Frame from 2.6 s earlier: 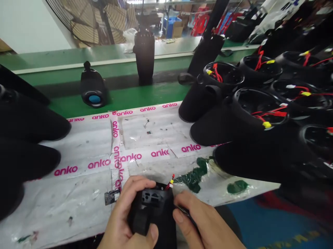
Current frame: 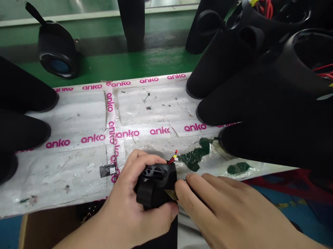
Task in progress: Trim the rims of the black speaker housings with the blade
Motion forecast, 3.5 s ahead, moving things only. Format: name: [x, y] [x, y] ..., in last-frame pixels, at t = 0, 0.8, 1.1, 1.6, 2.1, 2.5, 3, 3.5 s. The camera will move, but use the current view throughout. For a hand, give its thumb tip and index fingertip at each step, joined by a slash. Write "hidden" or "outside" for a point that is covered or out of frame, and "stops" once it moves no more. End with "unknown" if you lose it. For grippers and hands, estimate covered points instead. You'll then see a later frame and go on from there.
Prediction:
black speaker housing with strap and wires: [157, 203] [159, 201] [160, 202] [162, 207] [152, 213] [155, 209] [159, 205] [157, 206]
blue-handled utility knife: [176, 196] [175, 194] [173, 194] [183, 196] [193, 197] [174, 197] [172, 196] hidden
left hand: [164, 197]/[169, 167] [167, 200]/[173, 168] [167, 195]/[176, 166] [173, 200]/[179, 174] [160, 205]/[166, 168] [161, 205]/[166, 156] [163, 209]/[173, 165] [167, 204]/[175, 173]
right hand: [195, 197]/[181, 197] [195, 198]/[178, 190] [194, 196]/[177, 188] [204, 205]/[189, 205] [192, 205]/[185, 192] [199, 194]/[178, 193] [181, 190]/[177, 180] [194, 196]/[191, 209]

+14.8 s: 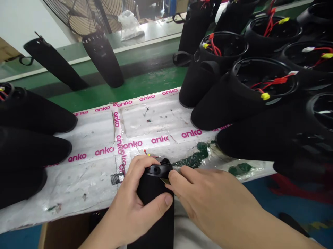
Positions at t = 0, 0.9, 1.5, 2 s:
black speaker housing with strap and wires: [155, 203] [155, 196] [141, 207] [123, 208]
blue-handled utility knife: [169, 185] hidden hidden [158, 201]
left hand: [164, 190]/[163, 167] [164, 190]/[165, 167] [138, 183]/[136, 161] [109, 187]/[117, 165]
right hand: [190, 190]/[179, 193] [195, 196]/[181, 194] unknown

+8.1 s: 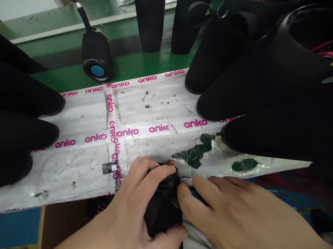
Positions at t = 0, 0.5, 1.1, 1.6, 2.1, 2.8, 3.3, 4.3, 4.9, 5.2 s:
black speaker housing with strap and wires: [162, 209] [167, 221] [162, 224] [165, 215] [165, 213] [163, 212] [165, 212] [128, 209] [129, 201] [132, 195]
blue-handled utility knife: [197, 196] [204, 202] [216, 210] [208, 203] [206, 199] [209, 199] [207, 199] [176, 190] [162, 184] [167, 180]
left hand: [171, 220]/[180, 174] [173, 212]/[183, 172] [168, 227]/[195, 181] [167, 225]/[190, 179] [171, 225]/[195, 186] [176, 219]/[194, 174] [170, 226]/[194, 185] [142, 207]/[126, 157] [142, 208]/[130, 156] [144, 206]/[133, 156]
right hand: [200, 201]/[183, 195] [209, 214]/[208, 229] [226, 209]/[194, 197] [211, 203]/[194, 195] [213, 194]/[193, 191] [212, 188]/[198, 190] [216, 191]/[195, 187] [168, 188]/[157, 174] [171, 190]/[154, 182] [181, 194]/[162, 187]

